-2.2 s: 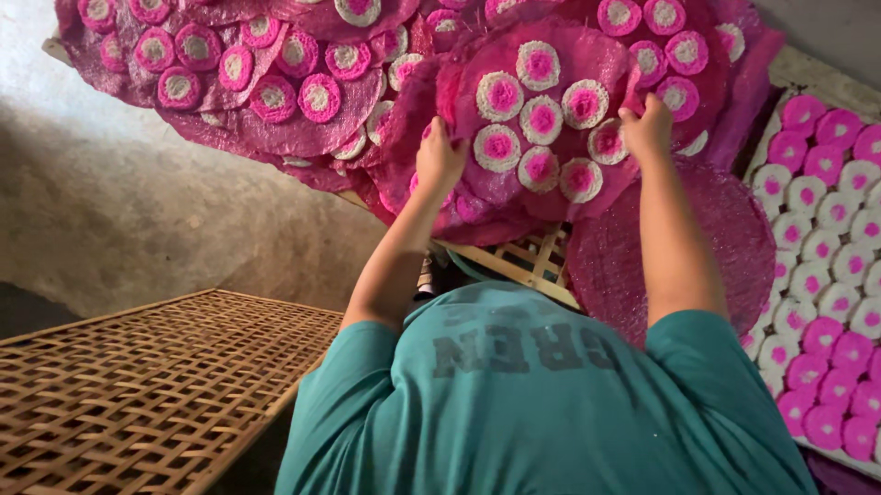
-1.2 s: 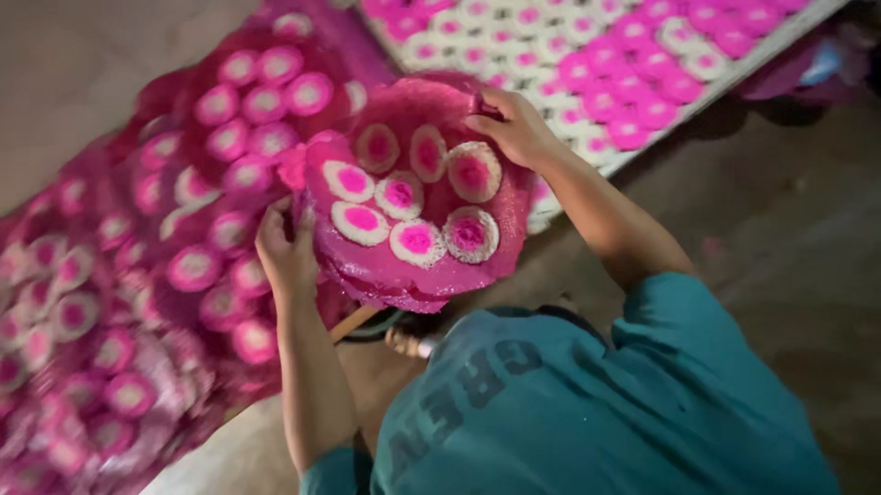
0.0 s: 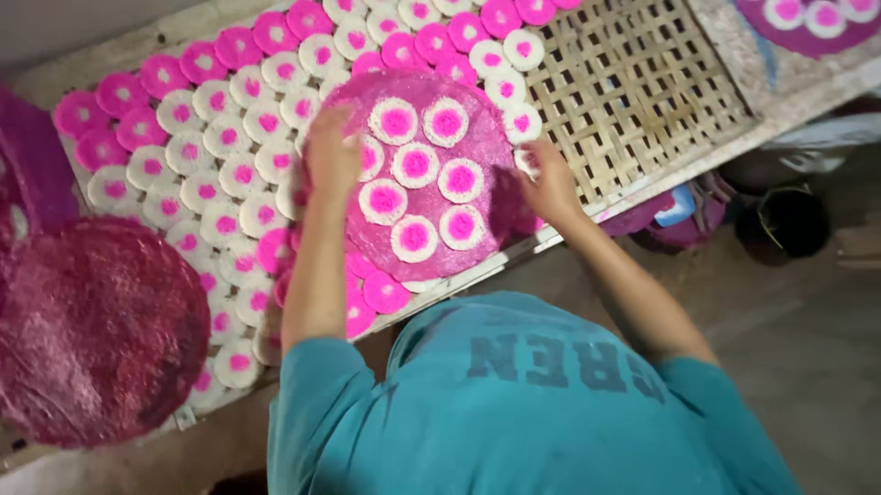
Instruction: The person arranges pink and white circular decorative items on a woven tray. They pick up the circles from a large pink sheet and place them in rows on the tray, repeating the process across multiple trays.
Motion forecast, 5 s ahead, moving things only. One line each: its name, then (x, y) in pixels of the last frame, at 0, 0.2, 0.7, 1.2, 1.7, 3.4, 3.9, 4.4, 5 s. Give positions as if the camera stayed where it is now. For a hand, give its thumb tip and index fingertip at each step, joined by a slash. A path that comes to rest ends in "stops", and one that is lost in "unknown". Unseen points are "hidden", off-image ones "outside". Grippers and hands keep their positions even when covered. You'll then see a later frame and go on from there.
round pink plastic sheet: (413, 176) (434, 183) stops
white disc with pink center: (445, 122) (451, 107) (527, 37) (582, 33) (624, 60) stops
white disc with pink center: (414, 165) (405, 158) (385, 164) (426, 133) (557, 103) (666, 45) stops
white disc with pink center: (394, 121) (661, 45) stops
white disc with pink center: (365, 157) (366, 155) (366, 155) (366, 155) (366, 155) (483, 118) (698, 17) (801, 23) (801, 23)
white disc with pink center: (383, 201) (412, 194) (486, 178) (486, 178) (486, 178) (486, 178) (377, 239) (394, 235) (390, 254)
white disc with pink center: (460, 179) (496, 186) stops
white disc with pink center: (461, 226) (484, 248) stops
white disc with pink center: (414, 238) (442, 243) stops
left hand: (359, 128)/(347, 102) (401, 158)/(381, 132) (373, 167)/(356, 162) (412, 138)/(402, 131) (515, 120)/(496, 99) (435, 154)/(423, 147) (367, 214)/(339, 202) (400, 240)/(391, 228) (346, 253)/(341, 240)
right hand: (512, 168)/(521, 146) (447, 149)/(443, 126) (510, 37)/(509, 30) (557, 41)/(564, 23) (555, 98)/(541, 95) (566, 80)/(557, 79) (634, 49)/(635, 29) (637, 73)/(651, 39) (581, 149)/(576, 138)

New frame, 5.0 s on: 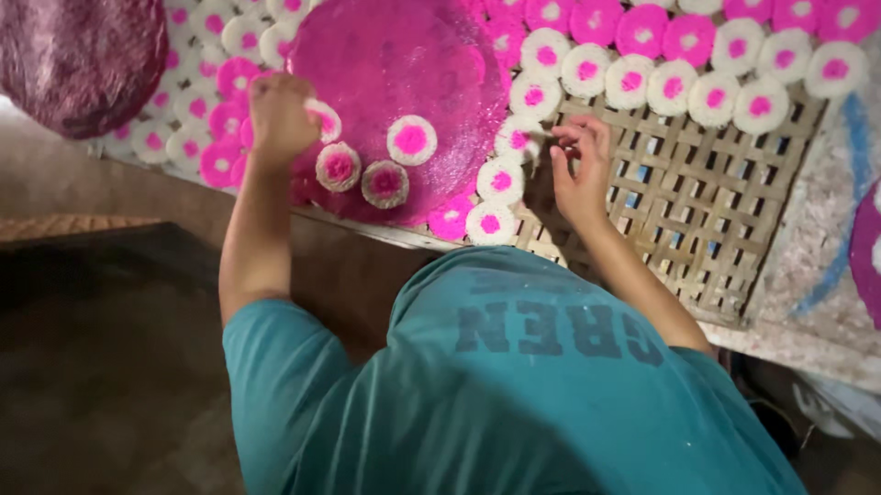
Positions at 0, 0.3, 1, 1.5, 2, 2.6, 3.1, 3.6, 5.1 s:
round pink plastic sheet: (394, 99) (394, 99) (394, 99) (394, 99) (394, 99) (394, 99) (394, 99) (394, 99) (26, 57)
white disc with pink center: (321, 121) (400, 106) (726, 120) (767, 88) stops
white disc with pink center: (412, 139) (412, 139) (354, 158) (433, 158) (533, 102) (564, 95) stops
white disc with pink center: (384, 183) (384, 183) (384, 183) (384, 183) (351, 179) (452, 195) (513, 141) (555, 138) (555, 138)
white disc with pink center: (337, 166) (337, 166) (337, 166) (337, 166) (337, 166) (337, 166) (304, 167) (405, 160) (551, 177)
left hand: (306, 110)/(310, 96) (384, 115)/(387, 98) (364, 150)/(349, 127) (438, 172)/(436, 153) (354, 173)/(355, 145) (429, 203)/(421, 182) (314, 175)/(291, 158) (427, 186)/(413, 166) (97, 82)/(71, 81)
right hand: (555, 151)/(555, 136) (502, 155)/(479, 154) (724, 128)/(746, 111) (553, 148)/(535, 151) (533, 103)/(542, 78) (469, 180)/(455, 182) (514, 156)/(527, 122) (490, 168)/(490, 167) (511, 153)/(511, 140)

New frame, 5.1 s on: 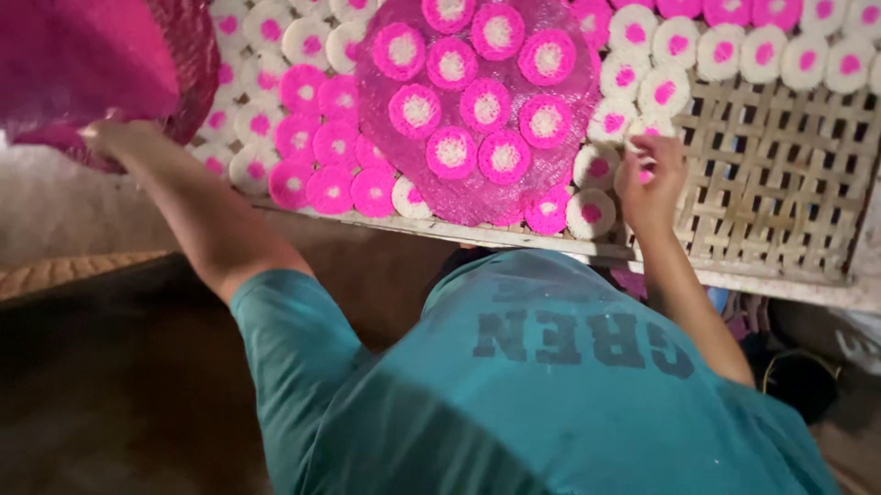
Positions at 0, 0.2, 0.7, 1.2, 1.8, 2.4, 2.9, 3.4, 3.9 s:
round pink plastic sheet: (76, 58) (106, 18) (175, 66) stops
pink disc with white center: (545, 121) (541, 125) (618, 103) (618, 225) (641, 207) stops
pink disc with white center: (504, 157) (504, 157) (491, 149) (504, 156) (727, 107) (733, 83) stops
pink disc with white center: (546, 58) (546, 58) (546, 58) (546, 58) (597, 36) (670, 95) (703, 143) (712, 127) (712, 127)
pink disc with white center: (497, 30) (497, 30) (497, 30) (497, 30) (497, 30) (497, 30) (498, 30) (668, 162) (686, 181)
left hand: (149, 84)/(118, 84) (149, 68)/(118, 62) (477, 156)/(476, 127) (489, 152)/(483, 135) (597, 54)/(597, 15) (647, 109)/(642, 95) (489, 29)/(475, 2) (630, 160)/(628, 120) (489, 87)/(481, 71)
right hand: (629, 152)/(631, 140) (550, 150)/(554, 132) (649, 112)/(649, 112) (629, 229)/(644, 208) (723, 111)/(727, 93) (686, 97)/(659, 94) (702, 140)/(720, 119) (711, 142)/(691, 130) (690, 177)/(716, 153)

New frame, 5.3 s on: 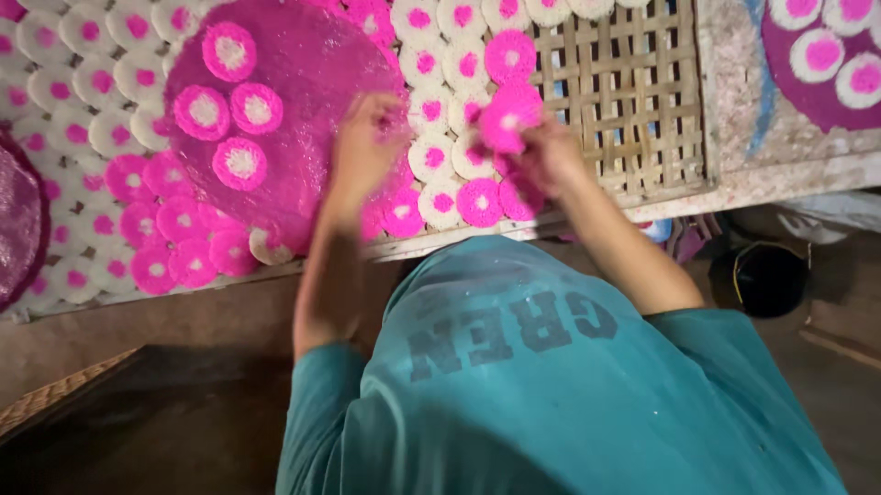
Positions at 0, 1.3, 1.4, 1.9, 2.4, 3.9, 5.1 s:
pink disc with white center: (507, 124) (556, 67) stops
pink disc with white center: (229, 51) (591, 55) (599, 54) (604, 61) stops
pink disc with white center: (256, 107) (272, 109) (269, 112) (440, 105) (642, 54) stops
pink disc with white center: (202, 111) (202, 111) (202, 111) (202, 111) (229, 94) (677, 61) (678, 46)
pink disc with white center: (240, 164) (240, 164) (240, 164) (240, 164) (240, 164) (274, 160) (557, 99)
left hand: (403, 129)/(391, 111) (267, 102)/(236, 75) (253, 112)/(230, 89) (409, 116)/(406, 104) (231, 92)/(186, 80) (262, 158)/(252, 149) (394, 178)/(389, 156)
right hand: (522, 121)/(520, 102) (595, 45)/(605, 25) (599, 51)/(612, 28) (495, 95)/(471, 103) (635, 56)/(651, 38) (676, 69)/(696, 53) (551, 104)/(569, 70)

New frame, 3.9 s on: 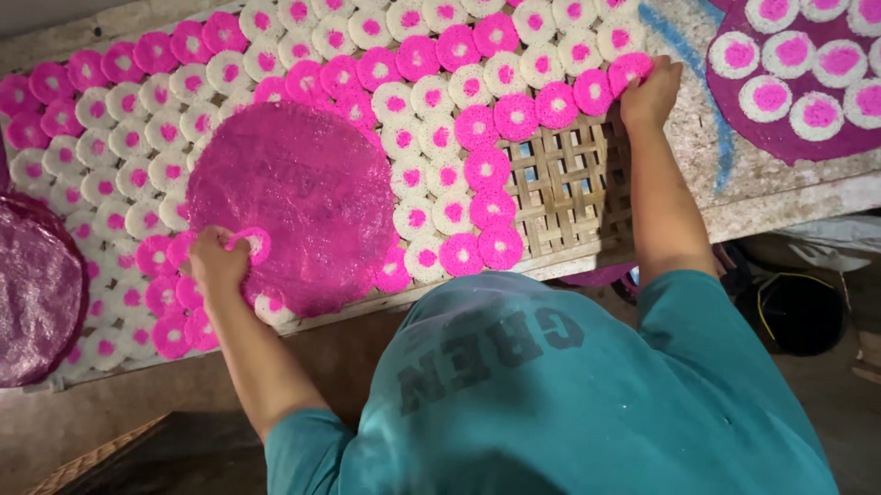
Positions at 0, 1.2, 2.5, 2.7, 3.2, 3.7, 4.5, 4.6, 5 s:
round pink plastic sheet: (289, 206) (289, 206) (344, 186) (328, 192) (116, 283) (101, 319) stops
pink disc with white center: (632, 74) (596, 84) stops
pink disc with white center: (252, 246) (492, 149) hidden hidden hidden hidden hidden hidden hidden
pink disc with white center: hidden hidden hidden hidden outside outside outside outside (4, 153)
pink disc with white center: hidden hidden hidden hidden outside outside outside (4, 207) (5, 207)
left hand: (240, 247)/(231, 240) (356, 249)/(346, 231) outside outside/(96, 487) outside outside outside outside outside
right hand: (638, 78)/(656, 58) (490, 156)/(495, 124) (276, 251)/(283, 237) (251, 223)/(268, 216) (46, 335)/(60, 319) outside (27, 115)/(47, 105) (49, 113)/(69, 104) (40, 110)/(61, 108)

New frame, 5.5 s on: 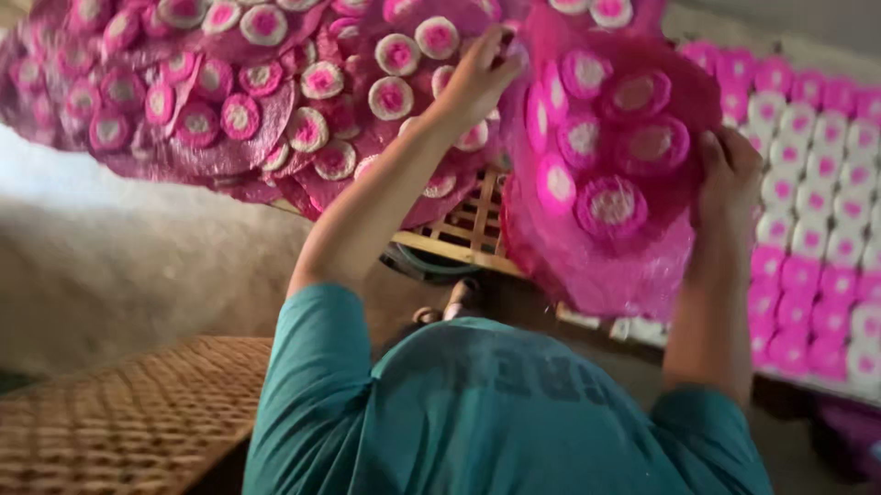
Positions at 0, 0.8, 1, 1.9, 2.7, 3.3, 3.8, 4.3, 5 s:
round pink plastic sheet: (606, 144) outside outside outside stops
round dark pink plastic sheet: (681, 96) hidden hidden hidden outside stops
pink disc with white center: (637, 94) outside outside outside outside outside stops
pink disc with white center: (652, 144) outside outside outside outside outside outside stops
pink disc with white center: (611, 206) outside outside outside outside outside outside outside hidden
pink disc with white center: (585, 73) outside outside outside outside outside outside outside outside
pink disc with white center: (580, 139) outside outside outside outside outside outside outside outside
pink disc with white center: (553, 91) outside outside outside stops
pink disc with white center: (538, 124) outside outside outside stops
pink disc with white center: (557, 183) outside outside outside stops
left hand: (523, 72)/(515, 42) (785, 352)/(792, 343) outside outside (880, 347)/(872, 333) outside outside (824, 278)/(821, 252) outside
right hand: (709, 150)/(699, 148) outside outside outside outside outside outside outside outside

